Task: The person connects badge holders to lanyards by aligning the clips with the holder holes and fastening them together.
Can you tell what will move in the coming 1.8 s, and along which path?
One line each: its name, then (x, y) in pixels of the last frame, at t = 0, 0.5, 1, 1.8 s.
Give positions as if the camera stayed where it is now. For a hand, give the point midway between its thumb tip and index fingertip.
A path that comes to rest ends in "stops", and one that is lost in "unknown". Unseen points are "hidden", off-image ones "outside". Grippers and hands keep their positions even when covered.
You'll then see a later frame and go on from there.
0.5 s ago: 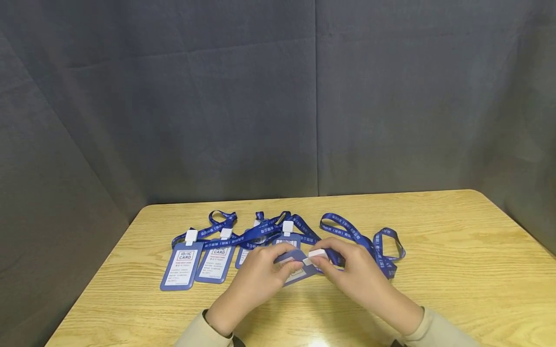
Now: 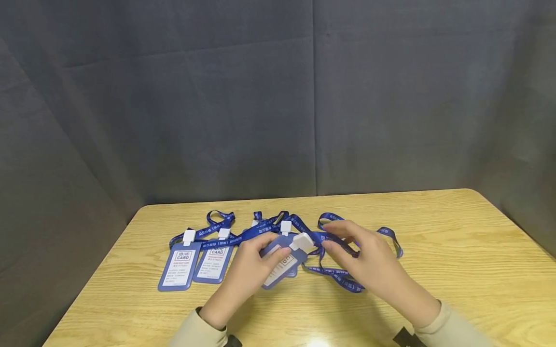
blue badge holder with lanyard: (281, 262) (287, 256) (304, 239) (321, 250)
left hand: (290, 241) (294, 234) (307, 215) (312, 230)
right hand: (324, 231) (346, 212) stops

